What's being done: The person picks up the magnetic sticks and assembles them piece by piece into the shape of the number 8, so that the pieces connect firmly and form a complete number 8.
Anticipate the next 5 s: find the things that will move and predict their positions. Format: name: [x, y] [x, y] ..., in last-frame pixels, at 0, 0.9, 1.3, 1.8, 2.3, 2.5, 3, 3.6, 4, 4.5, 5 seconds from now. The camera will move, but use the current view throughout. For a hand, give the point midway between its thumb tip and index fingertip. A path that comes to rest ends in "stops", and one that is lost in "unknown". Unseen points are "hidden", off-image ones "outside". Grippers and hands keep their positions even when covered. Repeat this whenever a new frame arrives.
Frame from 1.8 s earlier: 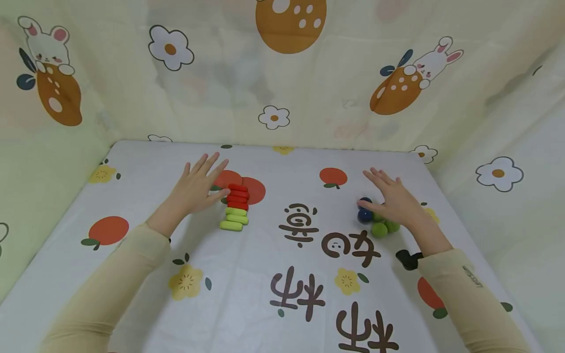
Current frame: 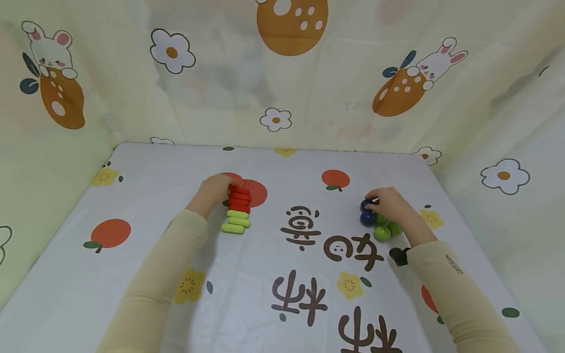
red magnetic stick: [241, 191] [245, 190] [249, 189] [259, 190] [268, 194] [269, 195] [277, 200] [280, 202] stops
dark blue magnetic ball: [366, 206] [361, 206] [351, 205] [338, 204] [326, 204] [325, 204] [309, 206] [296, 205] stops
left hand: [243, 188] [249, 186] [253, 186] [262, 188] [270, 192] [272, 194] [279, 197] [282, 199] [282, 199] [288, 201] [286, 203]
right hand: [372, 202] [365, 201] [356, 201] [344, 200] [334, 200] [333, 200] [319, 202] [306, 201] stops

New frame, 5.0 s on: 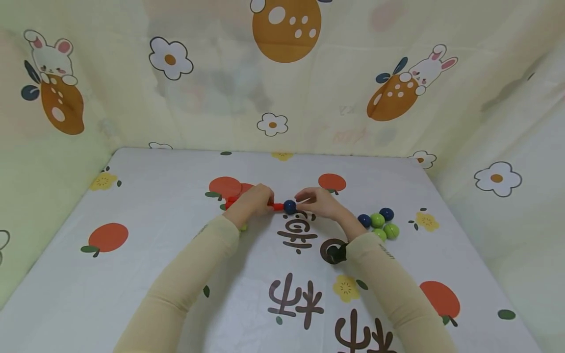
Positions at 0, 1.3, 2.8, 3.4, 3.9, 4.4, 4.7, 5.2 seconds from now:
red magnetic stick: [276, 207] [271, 214] [286, 213] [287, 211] [286, 209] stops
dark blue magnetic ball: [290, 207] [279, 201] [275, 203] stops
dark blue magnetic ball: [387, 215] [387, 215] [387, 215] [387, 215] [385, 214] [377, 208] [366, 205] [345, 202]
right hand: [304, 201] [337, 195] [387, 198] [393, 206] [389, 211] [384, 203] [373, 200] [353, 197]

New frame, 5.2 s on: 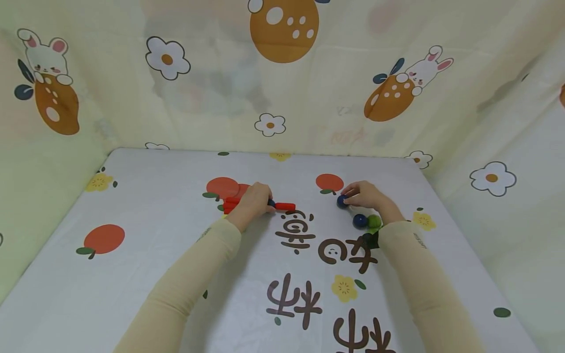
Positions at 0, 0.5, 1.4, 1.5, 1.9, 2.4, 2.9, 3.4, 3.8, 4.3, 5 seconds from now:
dark blue magnetic ball: [343, 202] [327, 202] [308, 206] [306, 207] stops
left hand: [282, 205] [282, 205] [282, 205] [282, 205] [282, 205] [282, 205] [283, 203] [264, 193] [250, 199] stops
right hand: [351, 197] [335, 198] [317, 202] [316, 203] stops

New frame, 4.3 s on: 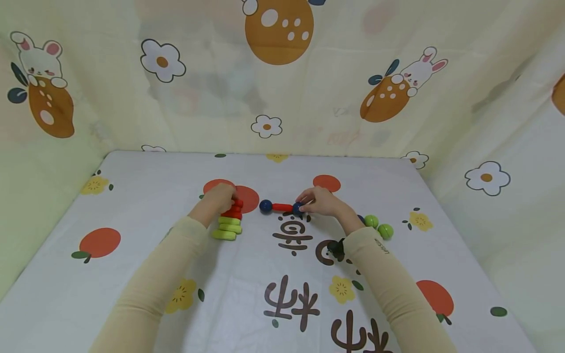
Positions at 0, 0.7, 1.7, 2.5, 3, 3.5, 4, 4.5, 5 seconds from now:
red magnetic stick: [237, 203] [239, 199] [247, 199] [251, 205] [261, 217] [264, 219] stops
left hand: [247, 201] [248, 198] [256, 200] [262, 208] [272, 216] [275, 217] [276, 216] [275, 214] [279, 199]

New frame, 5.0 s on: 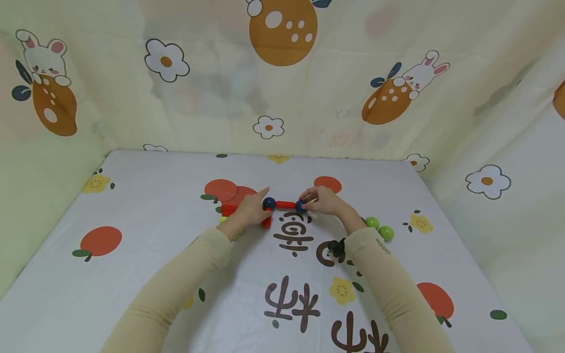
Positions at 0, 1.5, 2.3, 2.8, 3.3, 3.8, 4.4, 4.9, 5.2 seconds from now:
dark blue magnetic ball: hidden [358, 224] [358, 224] [358, 223] [355, 222] [343, 220] [327, 220] [314, 223] [307, 226]
right hand: [310, 202] [338, 201] [358, 209] [361, 216] [358, 219] [347, 216] [331, 217] [320, 221] [313, 223]

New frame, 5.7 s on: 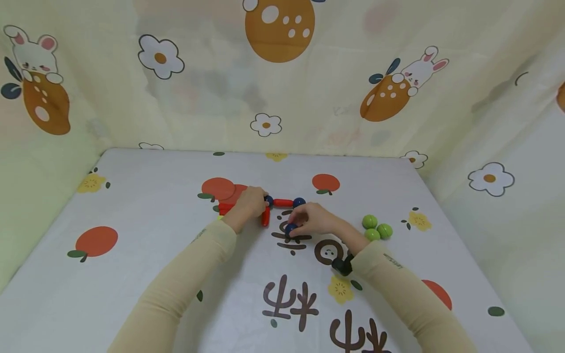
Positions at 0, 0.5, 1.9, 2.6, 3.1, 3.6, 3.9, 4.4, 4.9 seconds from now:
dark blue magnetic ball: [290, 230] [278, 234] [265, 232] stops
left hand: [278, 200] [278, 200] [277, 198] [277, 199] [278, 198] [278, 199] [278, 198] [265, 190] [238, 199]
right hand: [298, 228] [287, 231] [275, 228] [291, 210] [304, 198] stops

